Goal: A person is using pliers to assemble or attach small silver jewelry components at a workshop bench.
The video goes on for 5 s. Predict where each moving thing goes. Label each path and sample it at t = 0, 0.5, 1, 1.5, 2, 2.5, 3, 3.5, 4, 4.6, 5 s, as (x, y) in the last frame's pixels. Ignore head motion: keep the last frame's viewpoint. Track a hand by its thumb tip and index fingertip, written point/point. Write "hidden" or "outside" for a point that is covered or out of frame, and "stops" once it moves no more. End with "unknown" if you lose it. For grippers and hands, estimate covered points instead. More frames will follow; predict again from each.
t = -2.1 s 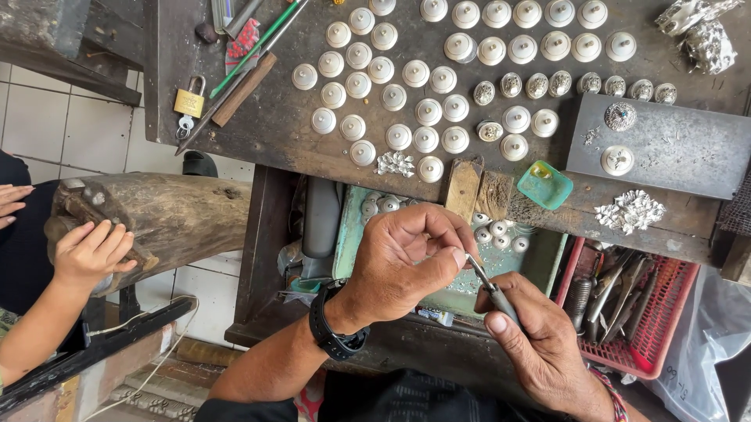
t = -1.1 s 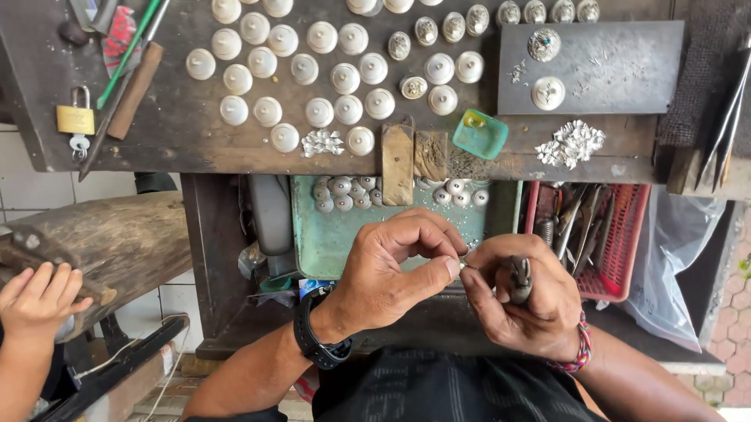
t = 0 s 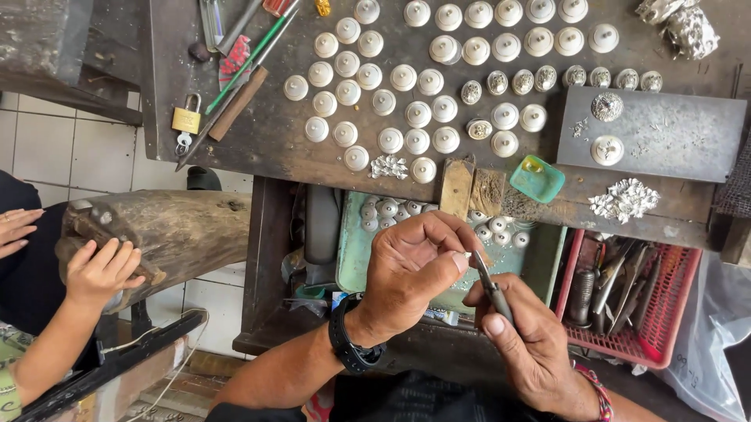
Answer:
grey-handled pliers: (496, 298) (492, 298) (492, 298) (491, 297) (491, 300) (553, 308) (580, 309) (580, 302) (511, 298) (490, 295) (490, 295)
tiny silver leaf piece: (467, 254) (464, 253) (464, 254) (464, 253) (465, 255) (489, 272) (517, 293) (518, 291) (475, 258) (462, 252) (461, 252)
left hand: (463, 258)/(458, 262) (462, 257)/(453, 260) (460, 256)/(453, 261) (461, 256)/(451, 262) (462, 258)/(455, 262) (484, 275)/(481, 279) (511, 293)/(508, 295) (511, 288)/(511, 293) (468, 257)/(467, 264) (455, 248)/(448, 259) (455, 248)/(448, 259)
right hand: (493, 318)/(471, 309) (489, 317)/(470, 314) (489, 317)/(472, 313) (489, 316)/(474, 312) (487, 316)/(479, 317) (511, 309)/(533, 316) (525, 300)/(551, 312) (523, 296)/(551, 324) (507, 319)/(494, 321) (488, 316)/(471, 315) (486, 315)/(473, 318)

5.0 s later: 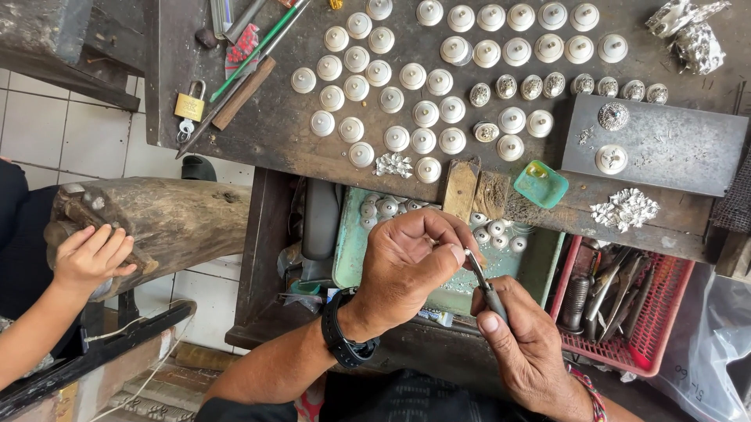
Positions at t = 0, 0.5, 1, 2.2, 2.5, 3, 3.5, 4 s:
grey-handled pliers: (492, 297) (501, 295) (584, 321) (523, 305) (497, 304) stops
tiny silver leaf piece: (467, 252) (471, 249) (521, 298) (491, 267) (480, 257) stops
left hand: (461, 248)/(455, 258) (465, 249)/(462, 258) (510, 295)/(511, 301) (486, 266)/(484, 271) (475, 256)/(474, 262) stops
right hand: (488, 316)/(474, 319) (497, 315)/(485, 318) (526, 304)/(564, 317) (518, 326)/(507, 337) (497, 327)/(480, 330) (492, 323)/(474, 319) (491, 320)/(476, 321) (495, 320)/(482, 318)

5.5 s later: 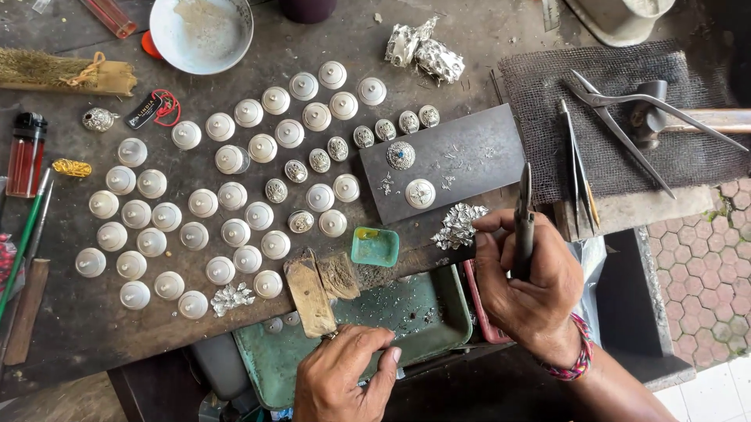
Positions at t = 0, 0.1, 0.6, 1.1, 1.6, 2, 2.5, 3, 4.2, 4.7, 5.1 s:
grey-handled pliers: (523, 229) (526, 229) (476, 279) (480, 274) (483, 273) (484, 272) (481, 276) (466, 289) (432, 378) (413, 417) (429, 391)
left hand: (393, 346)/(390, 339) (390, 345)/(392, 341) (374, 365)/(365, 369) (278, 357)/(277, 360) (163, 343)/(150, 326) (160, 346)/(165, 327) (173, 345)/(171, 329) (196, 342)/(194, 330) (330, 398)/(325, 397) (387, 377)/(372, 368) (391, 376)/(393, 368)
right hand: (487, 228)/(487, 230) (487, 228)/(487, 232) (428, 302)/(461, 329) (435, 288)/(468, 304) (434, 291)/(459, 292) (432, 289)/(459, 292) (426, 297)/(453, 301) (416, 308)/(452, 330) (388, 387)/(420, 391) (419, 414)/(429, 410) (406, 397)/(434, 406)

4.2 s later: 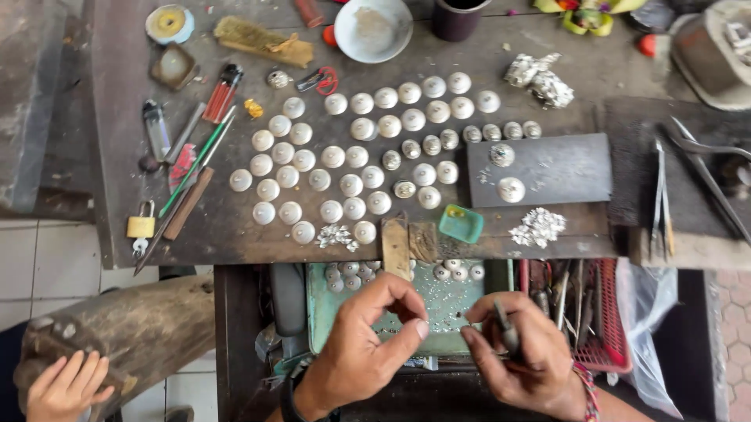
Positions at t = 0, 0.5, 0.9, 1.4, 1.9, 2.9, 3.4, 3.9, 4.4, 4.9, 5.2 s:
grey-handled pliers: (508, 331) (484, 359) (504, 339) (500, 331) (489, 338) (433, 343) (434, 341) (434, 342) (436, 341) (504, 332) (500, 349)
tiny silver leaf piece: (473, 326) (461, 336) (469, 340) (456, 331) (449, 336) (390, 309) (390, 309) (390, 310) (390, 309) (451, 331) (442, 339)
left hand: (423, 319)/(420, 316) (460, 329)/(448, 319) (462, 331)/(464, 327) (452, 328)/(452, 332) (439, 334)/(440, 341) (385, 312)/(380, 321) (387, 312)/(380, 321) (387, 313)/(380, 323) (388, 312)/(381, 319) (431, 341)/(426, 349) (436, 336)/(440, 343)
right hand: (466, 331)/(495, 340) (491, 355)/(498, 359) (482, 339)/(507, 352) (468, 337)/(491, 346) (457, 345)/(481, 347) (431, 363)/(419, 358) (432, 364)/(422, 359) (428, 360)/(430, 368) (433, 361)/(433, 363) (454, 335)/(488, 360) (450, 341)/(485, 366)

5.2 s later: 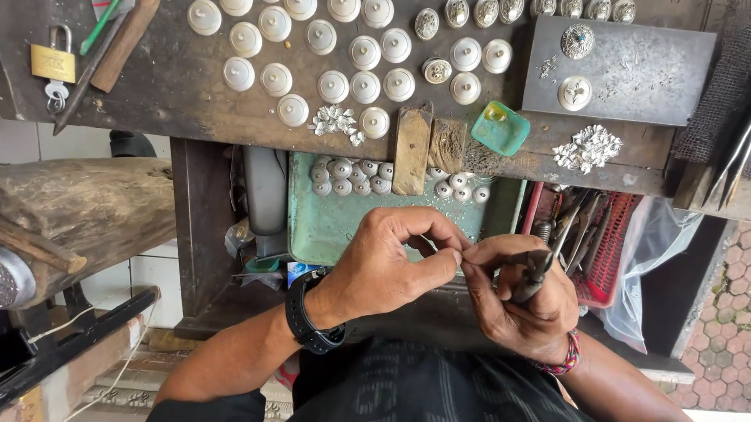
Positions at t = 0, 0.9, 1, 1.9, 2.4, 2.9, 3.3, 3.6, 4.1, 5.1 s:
grey-handled pliers: (533, 275) (451, 266) (447, 265) (446, 264) (544, 277) (537, 257) (538, 258) (538, 259) (449, 261) (446, 261)
tiny silver leaf piece: (462, 257) (422, 217) (423, 217) (421, 217) (469, 253) (472, 258) (473, 255) (464, 248) (422, 215) (417, 215)
left hand: (455, 252)/(459, 261) (414, 216)/(414, 219) (414, 215)/(414, 219) (415, 215)/(410, 220) (458, 249)/(459, 255) (462, 255)/(464, 250) (464, 255)/(462, 259) (456, 248)/(453, 254) (417, 220)/(410, 226) (416, 218)/(406, 230)
right hand: (471, 260)/(510, 291) (449, 294)/(444, 312) (446, 294)/(441, 312) (439, 286)/(434, 295) (478, 265)/(513, 281) (482, 260)/(514, 280) (481, 256)/(514, 280) (478, 266)/(508, 292) (450, 288)/(446, 304) (443, 285)/(430, 288)

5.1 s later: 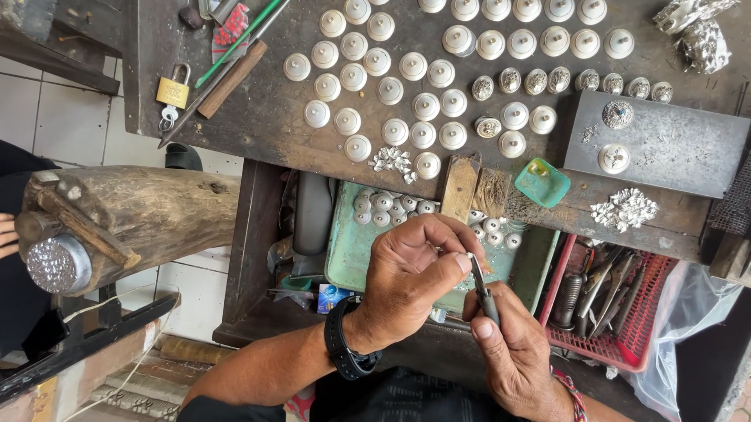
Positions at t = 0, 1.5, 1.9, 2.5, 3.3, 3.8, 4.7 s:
grey-handled pliers: (486, 300) (577, 316) (514, 306) (492, 305) (539, 311) (569, 324) outside
tiny silver leaf piece: (469, 254) (518, 297) (489, 272) (475, 262) (487, 273) (539, 304) hidden
left hand: (467, 257)/(458, 266) (510, 297)/(511, 297) (484, 272)/(483, 275) (472, 265)/(468, 268) (485, 275)/(483, 281) (534, 294)/(529, 301) (521, 274)/(522, 270)
right hand: (484, 322)/(467, 325) (523, 302)/(557, 313) (511, 334)/(505, 347) (493, 331)/(480, 340) (508, 321)/(521, 327) (557, 314)/(585, 336) (702, 224)/(713, 250)

